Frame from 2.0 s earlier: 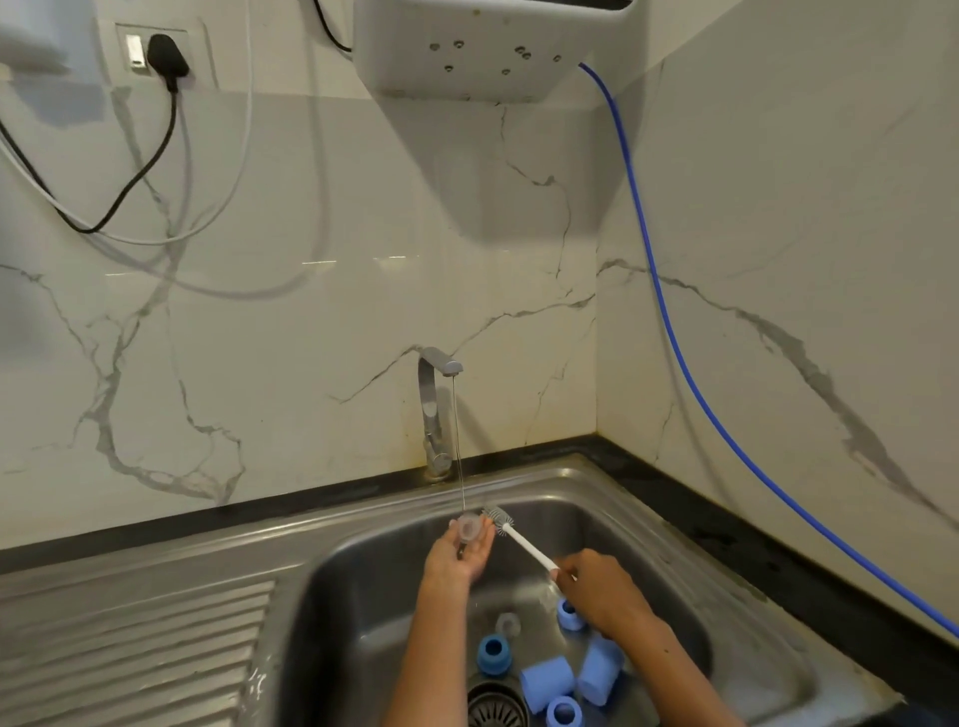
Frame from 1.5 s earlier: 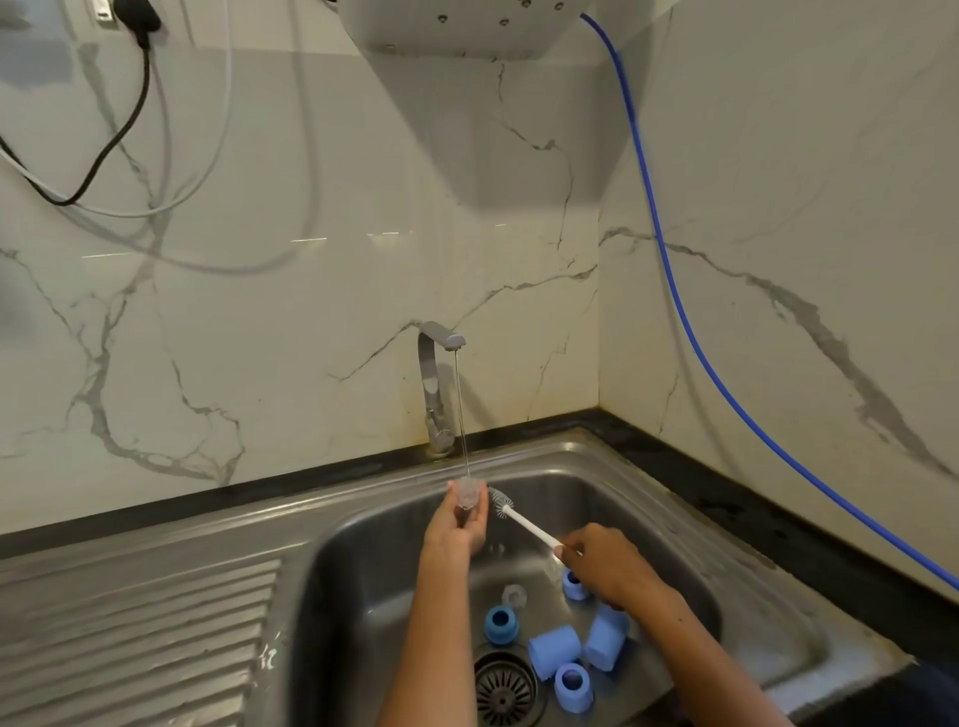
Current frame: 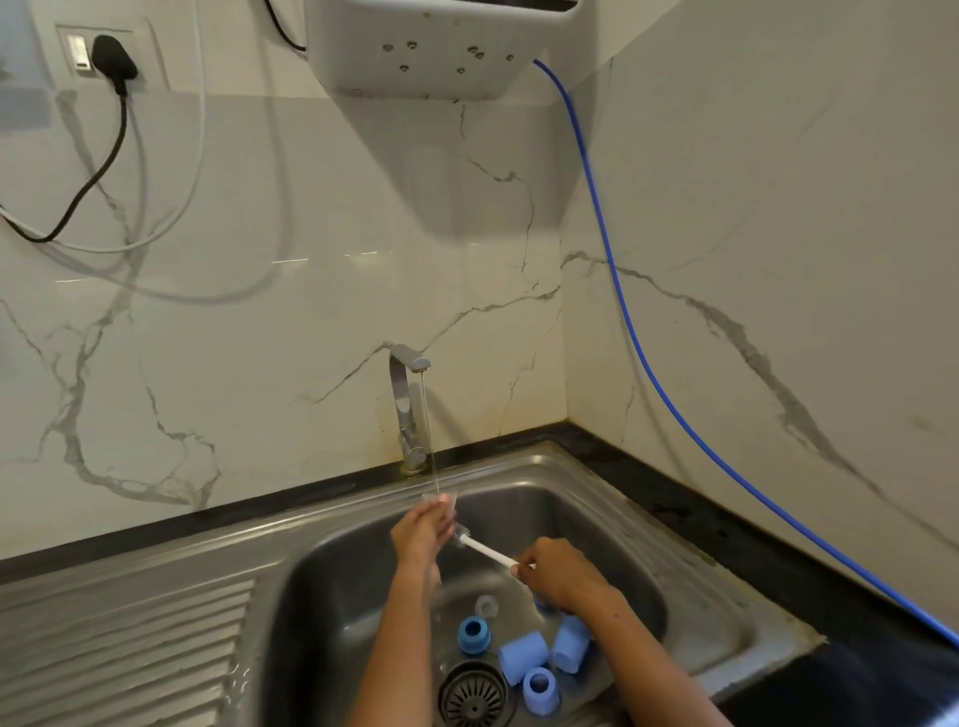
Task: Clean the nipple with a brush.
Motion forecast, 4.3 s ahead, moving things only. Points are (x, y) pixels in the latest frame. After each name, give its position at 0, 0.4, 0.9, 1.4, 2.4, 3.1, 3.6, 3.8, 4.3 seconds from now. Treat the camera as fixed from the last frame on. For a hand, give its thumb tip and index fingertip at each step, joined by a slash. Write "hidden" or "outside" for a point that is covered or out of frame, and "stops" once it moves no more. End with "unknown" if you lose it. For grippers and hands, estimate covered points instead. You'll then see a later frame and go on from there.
white bottle brush with grey bristles: (503, 559) (469, 562) (410, 583) (414, 596) (305, 606) (338, 593) (534, 565) stops
clear silicone bottle nipple: (437, 502) (387, 558) (358, 596) (359, 623) outside outside stops
clear silicone bottle nipple: (487, 606) (487, 606) (487, 606) (487, 606) (487, 606) (487, 606) (487, 606) (487, 606) (456, 591)
left hand: (450, 503)/(443, 500) (398, 561)/(392, 554) (357, 603)/(357, 604) (356, 625)/(349, 599) outside (89, 598)/(91, 580) (388, 578)/(386, 566) (440, 588)/(445, 581) (484, 587)/(490, 588)
right hand: (510, 564)/(521, 583) (480, 568)/(486, 575) (421, 592)/(419, 609) (422, 603)/(435, 608) (317, 620)/(302, 653) (349, 602)/(343, 628) (549, 579)/(550, 581) (549, 582)/(549, 580) (553, 573)/(554, 574)

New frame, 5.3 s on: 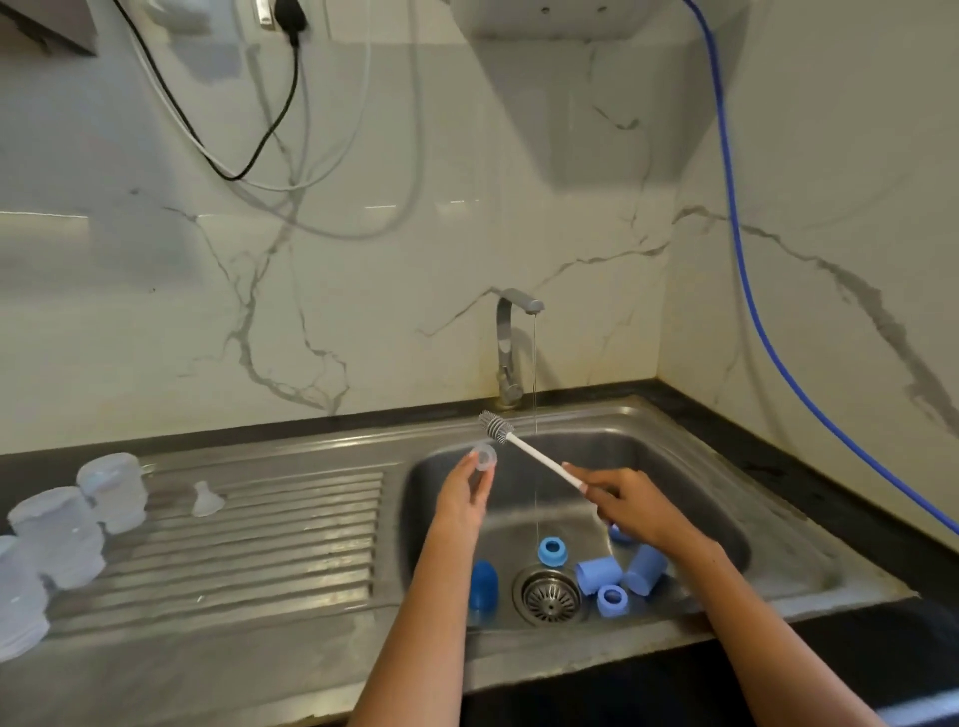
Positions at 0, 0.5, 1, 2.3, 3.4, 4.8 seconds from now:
white bottle brush with grey bristles: (569, 477) (559, 492) (545, 488) (558, 488) (563, 488) (547, 495)
clear silicone bottle nipple: (482, 457) (455, 452) (449, 452) (453, 445) (446, 439) (455, 452)
left hand: (486, 454)/(490, 453) (456, 440)/(464, 447) (461, 441)/(463, 445) (447, 437)/(459, 438) (439, 433)/(446, 434) (462, 453)/(463, 445)
right hand: (585, 486)/(560, 461) (577, 500)/(550, 482) (565, 499)/(536, 475) (565, 499)/(549, 476) (573, 494)/(555, 483) (558, 499)/(531, 471)

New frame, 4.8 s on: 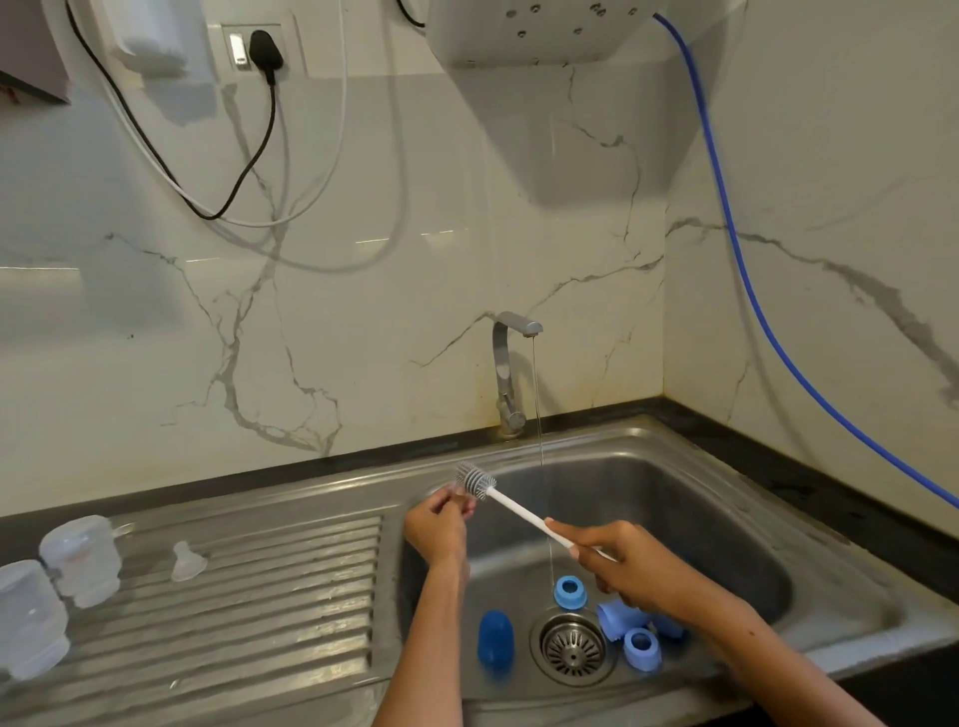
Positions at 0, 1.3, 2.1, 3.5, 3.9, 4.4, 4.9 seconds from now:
white bottle brush with grey bristles: (560, 538) (572, 503) (561, 530) (549, 527) (538, 527) (569, 534) (584, 531)
clear silicone bottle nipple: (456, 493) (483, 476) (472, 496) (456, 499) (447, 493) (457, 488) (468, 495)
left hand: (464, 494)/(464, 484) (482, 489)/(483, 472) (476, 495)/(483, 497) (463, 480)/(471, 487) (457, 477)/(468, 488) (462, 476)/(472, 477) (467, 487)/(477, 484)
right hand: (574, 542)/(541, 511) (579, 504)/(558, 474) (573, 537)/(546, 511) (583, 534)/(546, 510) (566, 539)/(535, 513) (576, 536)/(552, 522) (595, 537)/(573, 521)

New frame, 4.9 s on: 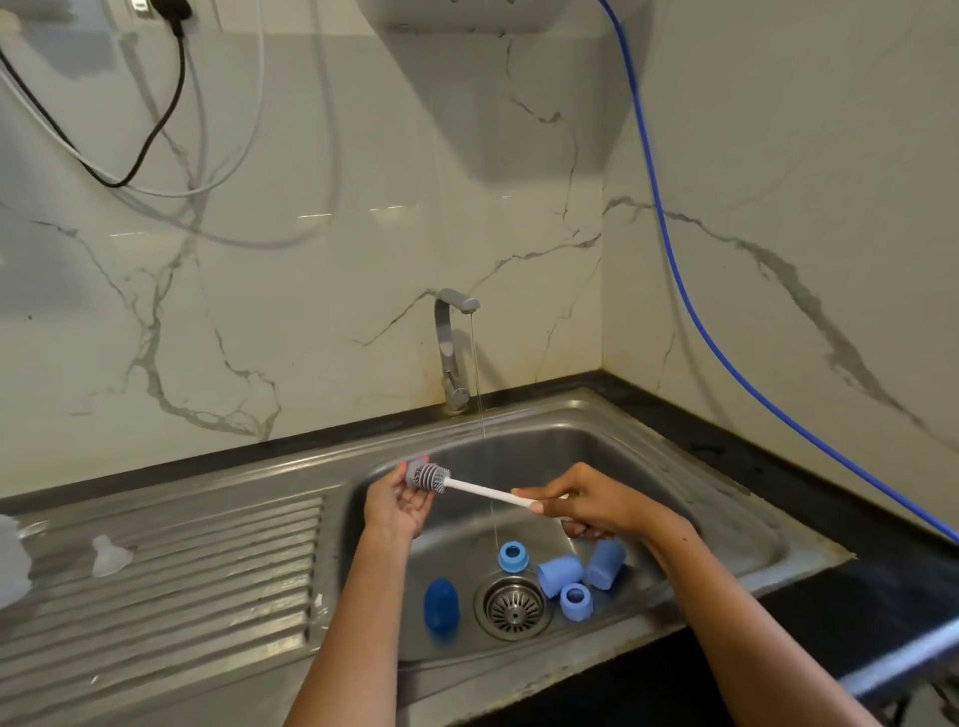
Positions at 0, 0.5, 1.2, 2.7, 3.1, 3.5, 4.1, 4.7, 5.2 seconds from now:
white bottle brush with grey bristles: (521, 501) (558, 506) (578, 474) (570, 485) (571, 487) (565, 491) (534, 496) (479, 505) (482, 515)
clear silicone bottle nipple: (412, 474) (376, 478) (480, 459) (483, 426) (484, 425) (483, 423) (462, 485) (415, 520) (439, 518)
left hand: (411, 467)/(421, 463) (380, 464)/(380, 470) (479, 454)/(499, 447) (486, 429)/(488, 418) (487, 424)/(495, 413) (480, 424)/(478, 407) (468, 477)/(466, 467) (412, 510)/(415, 504) (430, 530)/(438, 524)
right hand: (531, 506)/(512, 492) (560, 510)/(543, 499) (588, 476)/(575, 463) (577, 487)/(565, 474) (575, 488)/(563, 475) (566, 491)/(555, 479) (547, 498)/(528, 488) (482, 508)/(477, 496) (484, 515)/(483, 510)

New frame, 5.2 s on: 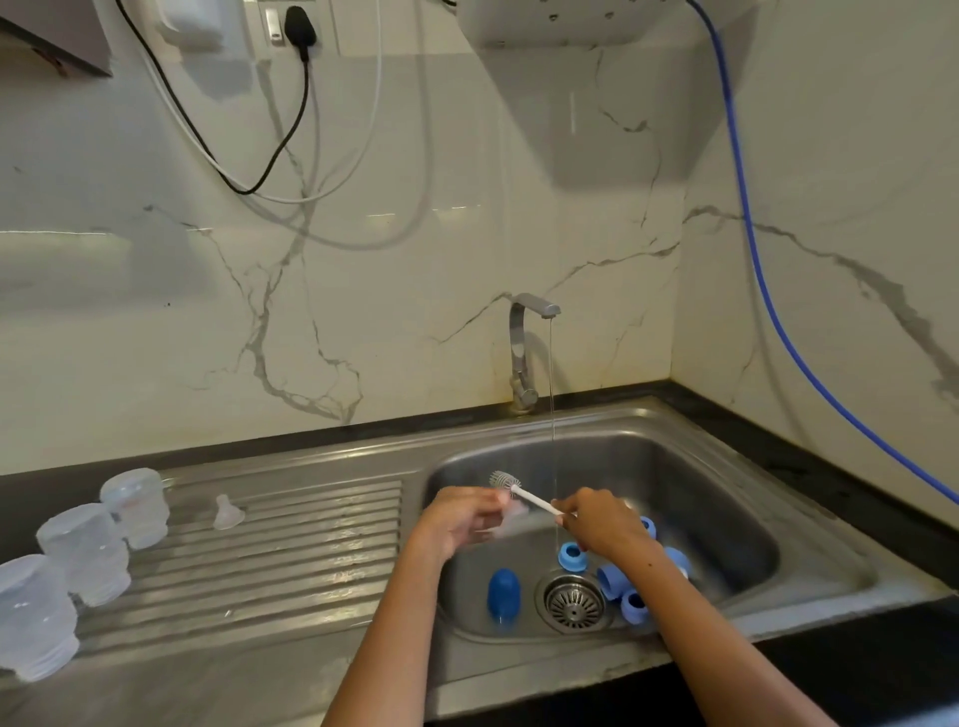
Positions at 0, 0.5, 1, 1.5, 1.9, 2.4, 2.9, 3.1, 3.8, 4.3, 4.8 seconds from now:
white bottle brush with grey bristles: (551, 510) (550, 511) (496, 484) (459, 506) (454, 506) (460, 509) (621, 488) (645, 490) (666, 482) (666, 480) (630, 496)
clear silicone bottle nipple: (511, 508) (489, 506) (376, 493) (222, 540) (222, 548) (222, 550) (199, 558) stops
clear silicone bottle nipple: hidden hidden hidden hidden hidden hidden hidden hidden hidden (639, 506) (511, 475)
left hand: (504, 517)/(512, 513) (491, 509)/(498, 508) (379, 478)/(368, 479) (197, 527)/(194, 529) (200, 538)/(202, 542) (204, 529)/(191, 516) (389, 481)/(389, 468) (508, 482)/(509, 475) (628, 510)/(621, 503) (622, 507)/(624, 497) (507, 467)/(506, 475)
right hand: (554, 510)/(552, 505) (560, 516)/(552, 512) (508, 493)/(491, 488) (465, 515)/(456, 511) (461, 513)/(455, 503) (466, 517)/(460, 495) (629, 504)/(620, 497) (654, 504)/(652, 500) (666, 489)/(667, 485) (677, 486)/(672, 485) (646, 506)/(638, 514)

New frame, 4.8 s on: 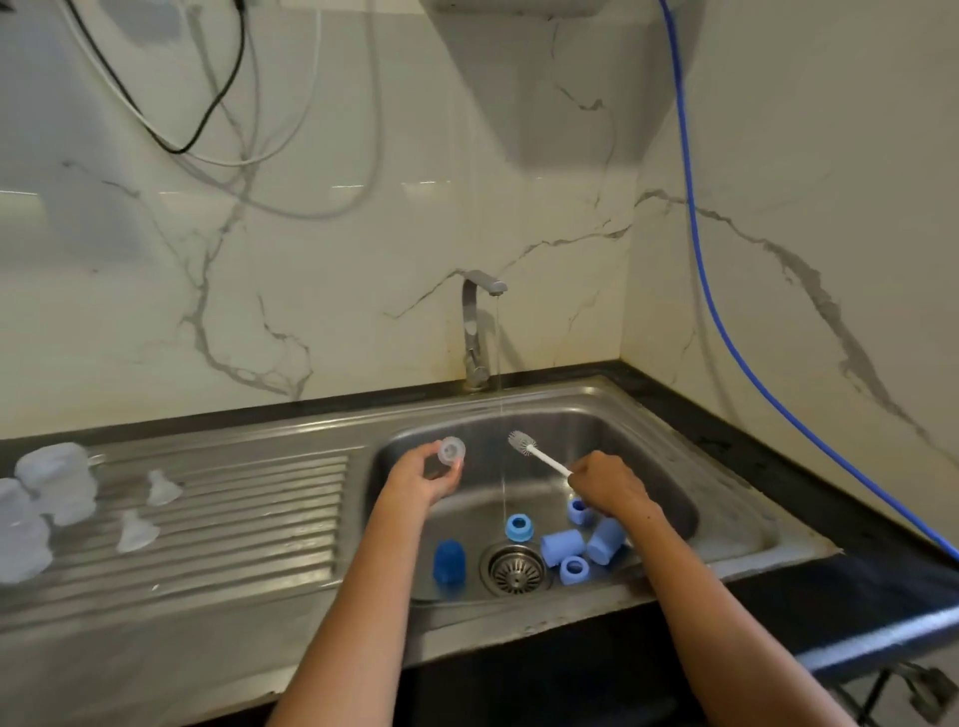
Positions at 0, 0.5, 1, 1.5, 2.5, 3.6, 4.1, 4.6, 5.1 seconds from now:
white bottle brush with grey bristles: (563, 469) (513, 473) (512, 474) (514, 477) (507, 455) (499, 471) (510, 475) (516, 467) (540, 467)
clear silicone bottle nipple: (450, 451) (412, 445) (401, 448) (415, 455) (385, 436) (384, 439) (396, 425) (396, 431) (383, 437)
left hand: (444, 443)/(445, 451) (406, 439)/(413, 438) (413, 433)/(413, 440) (428, 444)/(423, 451) (395, 428)/(398, 428) (392, 426)/(397, 431) (397, 418)/(401, 411) (397, 420)/(405, 417) (388, 429)/(396, 430)
right hand: (577, 479)/(571, 486) (526, 476)/(502, 460) (523, 479)/(499, 462) (518, 479)/(502, 464) (513, 461)/(507, 440) (503, 476)/(491, 449) (522, 480)/(500, 489) (525, 476)/(515, 474) (549, 483)/(543, 480)

